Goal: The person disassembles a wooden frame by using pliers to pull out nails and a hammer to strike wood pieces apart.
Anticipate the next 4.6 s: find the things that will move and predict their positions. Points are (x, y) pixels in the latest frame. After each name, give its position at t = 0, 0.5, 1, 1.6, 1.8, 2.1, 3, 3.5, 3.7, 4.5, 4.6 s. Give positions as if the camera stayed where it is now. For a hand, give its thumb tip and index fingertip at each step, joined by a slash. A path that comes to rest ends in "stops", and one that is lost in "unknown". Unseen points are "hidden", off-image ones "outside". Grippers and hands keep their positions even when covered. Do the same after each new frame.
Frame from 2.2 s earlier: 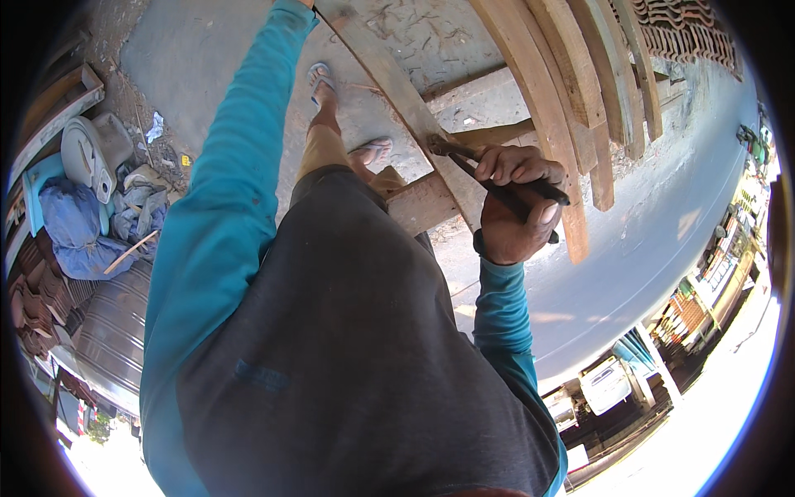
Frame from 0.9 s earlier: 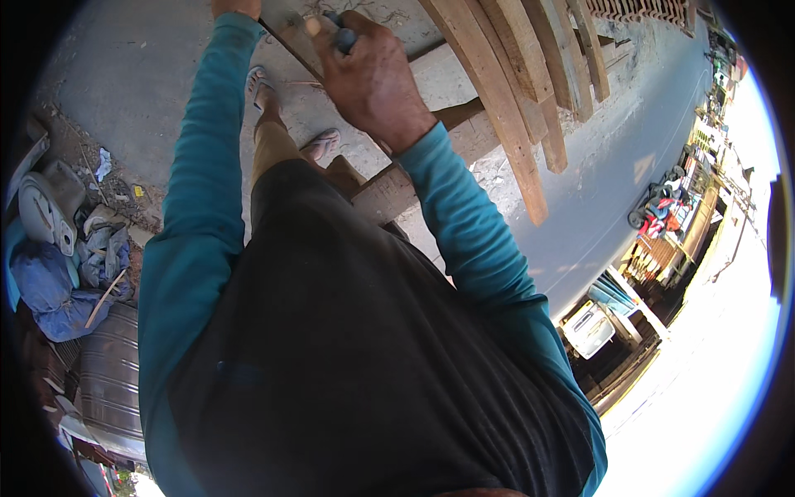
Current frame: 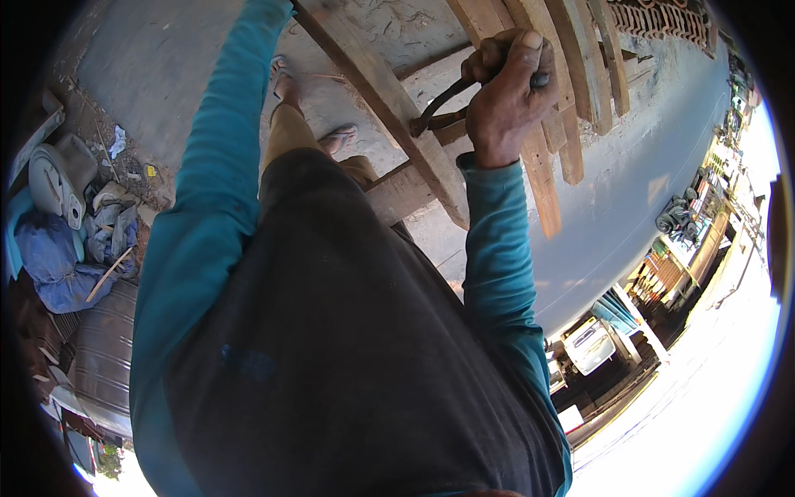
black pincer pliers: (462, 96) (444, 94) (382, 69) (336, 51) (314, 89) (473, 110) (463, 157) (439, 136) (417, 116) (466, 131) (465, 140)
long wooden beam: (360, 75) (358, 70) (340, 41) (286, 9) (298, 21) (303, 29) (353, 70) (359, 69) (362, 67) (369, 76) (371, 78)
right hand: (538, 36)/(499, 47) (464, 26)/(456, 45) (360, 39)/(374, 41) (324, 54)/(350, 36) (312, 94)/(330, 70) (447, 97)/(451, 84) (519, 175)/(525, 131) (495, 146)/(472, 126) (436, 87)/(432, 96) (536, 119)/(504, 89) (531, 139)/(512, 102)

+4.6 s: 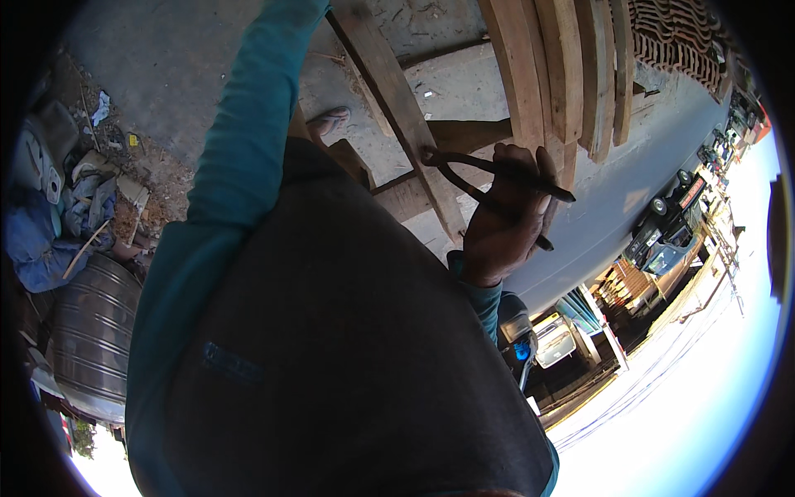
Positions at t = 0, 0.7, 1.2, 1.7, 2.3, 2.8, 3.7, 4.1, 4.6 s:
black pincer pliers: (487, 180) (470, 186) (458, 108) (460, 138) (465, 196) (433, 169) (357, 105) (476, 177) (475, 200)
long wooden beam: (383, 77) (386, 81) (385, 69) (384, 73) (386, 78) (381, 77) (339, 41) (395, 97) (399, 100)
right hand: (550, 196)/(536, 149) (541, 209)/(511, 174) (429, 65)/(435, 96) (481, 94)/(471, 85) (527, 198)/(503, 166) (409, 141)/(423, 151) (343, 105)/(369, 105) (529, 157)/(506, 131) (533, 213)/(539, 162)

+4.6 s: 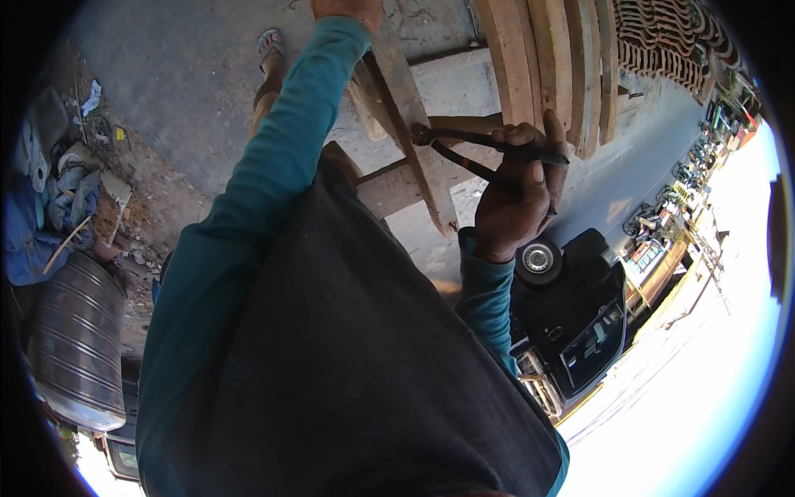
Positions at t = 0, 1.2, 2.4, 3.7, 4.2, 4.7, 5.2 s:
black pincer pliers: (482, 154) (420, 46) (487, 157) (404, 27) (493, 160) (492, 151) (469, 156)
long wooden beam: (394, 77) hidden (390, 73) (416, 160) (394, 82) (399, 82) (419, 81)
right hand: (547, 161)/(546, 114) (393, 7)/(405, 25) (562, 185)/(544, 116) outside (552, 183)/(558, 136) (580, 175)/(574, 113) (578, 179)/(540, 130)

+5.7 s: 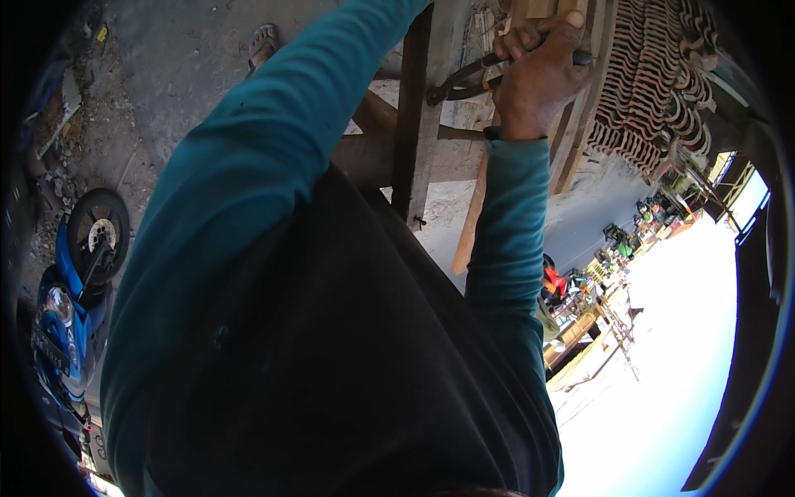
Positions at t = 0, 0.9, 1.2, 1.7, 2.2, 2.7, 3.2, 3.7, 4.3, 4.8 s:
black pincer pliers: (484, 72) (518, 98) (500, 136) (505, 139) (483, 161) (431, 208) (425, 216) (413, 209) (375, 207) (388, 175)
long wooden beam: (425, 68) (422, 74) (412, 70) (434, 77) (442, 67) (437, 57) (435, 69) (425, 54) (408, 31) (396, 5)
right hand: (578, 20)/(539, 29) (592, 71)/(557, 68) (577, 160)/(546, 137) (570, 142)/(529, 142) (514, 182)/(483, 183) (429, 254)/(427, 254) (415, 268)/(414, 260) (407, 246)/(408, 256) (360, 236)/(370, 237) (375, 216)/(383, 203)

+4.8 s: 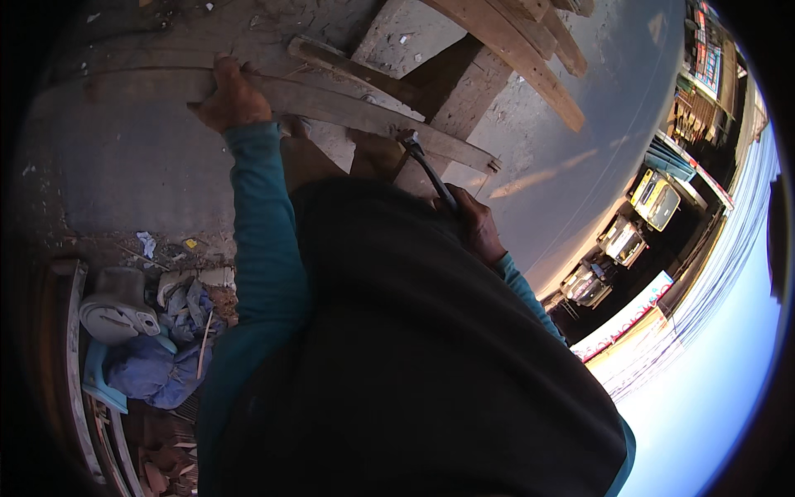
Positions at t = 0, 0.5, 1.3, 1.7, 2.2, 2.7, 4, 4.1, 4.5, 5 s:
black pincer pliers: (430, 171) (440, 173) (464, 192) (476, 193) (489, 197) (475, 191) (428, 219) stops
long wooden beam: (286, 97) (268, 85) (278, 75) (284, 79) (271, 62) (272, 75) (272, 96) (270, 97) (272, 96) (270, 107)
left hand: (226, 57)/(215, 65) (216, 42)/(213, 60) (259, 140)/(248, 106) (268, 105)/(294, 41) (238, 81)/(240, 41) (224, 99)/(234, 55) (224, 116)/(244, 73) (224, 117)/(244, 74) (224, 117)/(242, 72) (235, 121)/(250, 82)
right hand: (445, 208)/(443, 192) (422, 206)/(421, 201) (451, 197)/(435, 194) (468, 194)/(452, 191) (481, 194)/(464, 190) (467, 191)/(453, 194) (430, 251)/(417, 227) (429, 248)/(415, 224) (428, 242)/(415, 221) (414, 235)/(403, 243)

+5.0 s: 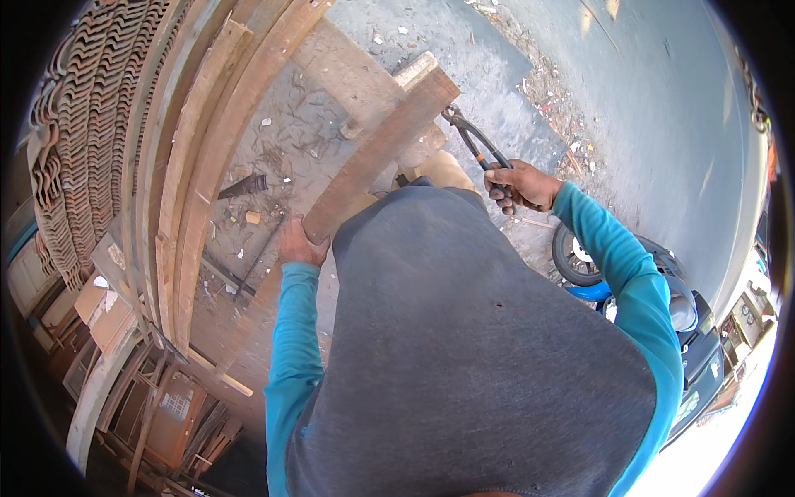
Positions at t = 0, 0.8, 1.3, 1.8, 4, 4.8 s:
black pincer pliers: (479, 147) (472, 149) (461, 153) (484, 146) (453, 151) (410, 151)
long wooden beam: (335, 205) (338, 203) (332, 188) (329, 196) (341, 214) (340, 210)
right hand: (488, 174)/(491, 188) (470, 177)/(475, 196) (460, 181)/(461, 195) (493, 173)/(486, 181) (446, 182)/(456, 203) (381, 173)/(376, 186)

